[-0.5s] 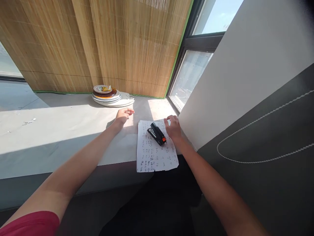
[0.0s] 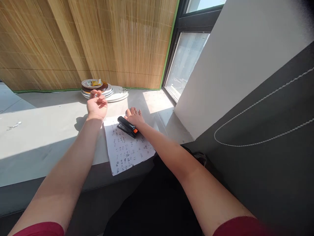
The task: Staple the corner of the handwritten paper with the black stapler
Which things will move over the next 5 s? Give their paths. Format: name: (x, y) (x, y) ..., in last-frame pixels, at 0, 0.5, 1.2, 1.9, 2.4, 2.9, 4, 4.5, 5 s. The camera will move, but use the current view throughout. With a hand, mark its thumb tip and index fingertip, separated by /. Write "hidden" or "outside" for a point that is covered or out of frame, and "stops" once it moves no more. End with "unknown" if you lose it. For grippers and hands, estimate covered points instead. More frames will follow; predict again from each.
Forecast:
black stapler: (128, 127) (128, 127) (128, 127) (147, 124) (148, 124) (147, 123) (138, 118) (141, 122) (140, 125)
left hand: (104, 99)/(96, 92) (104, 99)/(97, 94) (136, 119)/(139, 119) (136, 132)/(138, 123) (132, 115)/(134, 116) (117, 107)/(129, 114) (123, 116)/(126, 114) (125, 114)/(119, 108) (137, 131)/(132, 123)
right hand: (125, 116)/(128, 110) (129, 117)/(134, 109) (143, 112)/(145, 118) (149, 120)/(147, 117) (157, 116)/(156, 120) (157, 115)/(156, 116) (144, 122)/(139, 119) (142, 126)/(143, 121) (133, 131)/(130, 128)

